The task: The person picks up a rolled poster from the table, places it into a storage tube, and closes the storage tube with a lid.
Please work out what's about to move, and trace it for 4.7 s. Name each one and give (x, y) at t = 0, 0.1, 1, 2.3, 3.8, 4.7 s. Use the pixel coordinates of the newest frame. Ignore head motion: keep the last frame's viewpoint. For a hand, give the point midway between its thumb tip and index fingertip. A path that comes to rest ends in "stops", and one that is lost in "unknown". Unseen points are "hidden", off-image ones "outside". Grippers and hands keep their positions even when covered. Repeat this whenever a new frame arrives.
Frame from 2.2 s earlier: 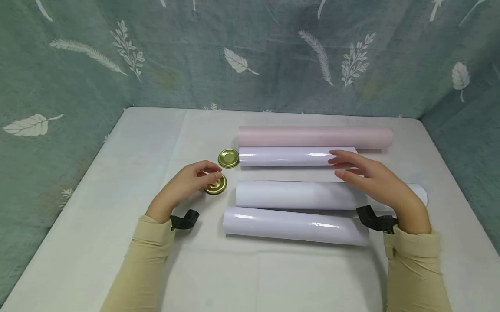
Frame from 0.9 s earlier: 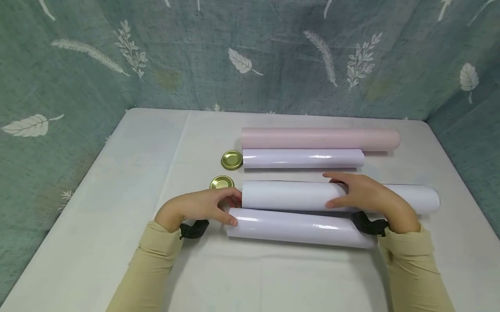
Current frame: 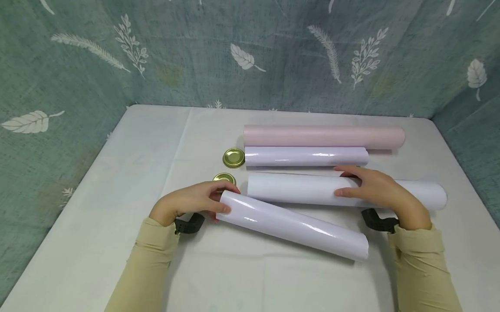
glossy pale lavender rolled poster: (292, 225) (289, 223) (256, 208) (221, 187) (192, 162) (191, 158)
white storage tube: (342, 190) (346, 189) (346, 187) (346, 186) (348, 187) (348, 177)
left hand: (225, 201) (222, 198) (199, 172) (171, 152) (138, 151) (139, 152)
right hand: (325, 180) (328, 179) (315, 185) (315, 187) (315, 186) (317, 178)

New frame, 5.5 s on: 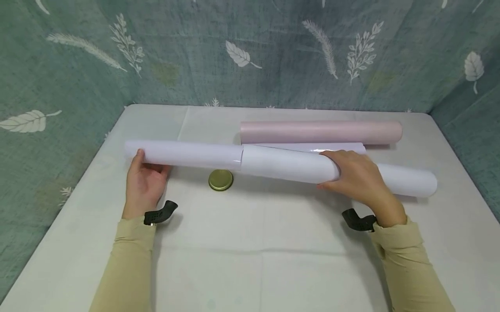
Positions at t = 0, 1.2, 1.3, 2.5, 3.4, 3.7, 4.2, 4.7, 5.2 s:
glossy pale lavender rolled poster: (184, 154) (178, 151) (178, 150) (178, 144) (174, 147) (180, 147) (178, 151) (184, 151) (186, 152)
white storage tube: (338, 170) (330, 168) (330, 168) (329, 168) (328, 171) (329, 172) (329, 176) (333, 177) (333, 177)
left hand: (136, 149) (165, 146) (171, 146) (194, 148) (184, 148) (191, 151) (181, 148) (182, 148) (176, 148)

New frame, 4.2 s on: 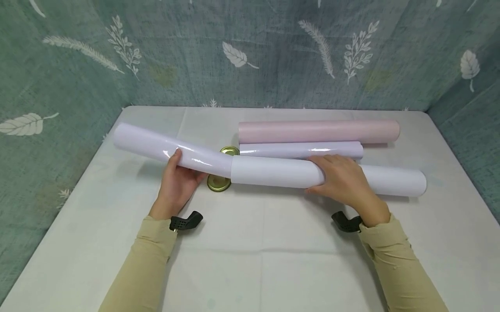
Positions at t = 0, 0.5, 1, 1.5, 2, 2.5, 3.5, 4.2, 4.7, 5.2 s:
glossy pale lavender rolled poster: (176, 152) (182, 152) (183, 153) (185, 157) (182, 161) (187, 163) (188, 163) stops
left hand: (178, 149) (179, 150) (174, 150) (176, 155) (152, 149) (143, 150) stops
right hand: (297, 175) (300, 177) (300, 178) (304, 180) stops

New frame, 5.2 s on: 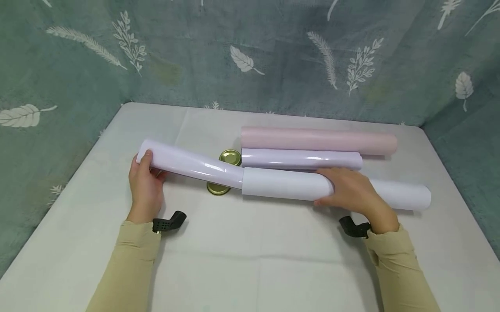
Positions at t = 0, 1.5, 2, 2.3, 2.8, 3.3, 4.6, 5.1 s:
glossy pale lavender rolled poster: (195, 166) (211, 175) (215, 178) (214, 176) (214, 176) (212, 175) (215, 177) (216, 177)
left hand: (143, 149) (159, 154) (171, 159) (171, 158) (172, 159) (168, 159) (175, 162) (177, 163)

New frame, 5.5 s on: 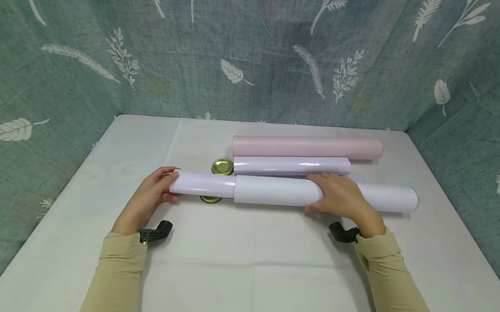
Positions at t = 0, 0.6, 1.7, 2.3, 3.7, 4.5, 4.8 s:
left hand: (169, 171) (167, 170) (170, 171) (173, 172) (170, 176) (175, 178) (178, 182)

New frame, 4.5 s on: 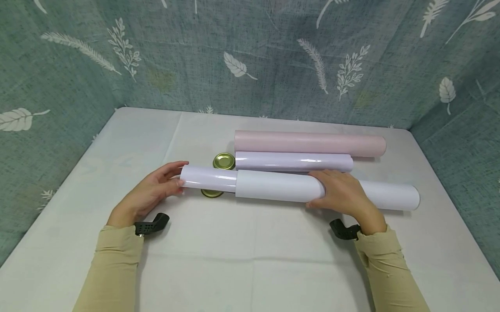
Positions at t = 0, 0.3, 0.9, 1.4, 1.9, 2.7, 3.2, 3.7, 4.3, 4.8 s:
glossy pale lavender rolled poster: (212, 179) (213, 179) (214, 180) (218, 182) (218, 181) (219, 182) (221, 182) (224, 182) (226, 183) (228, 183)
left hand: (176, 173) (179, 176) (182, 177) (190, 179) (190, 178) (193, 178) (198, 178) (202, 178) (208, 180) (212, 180)

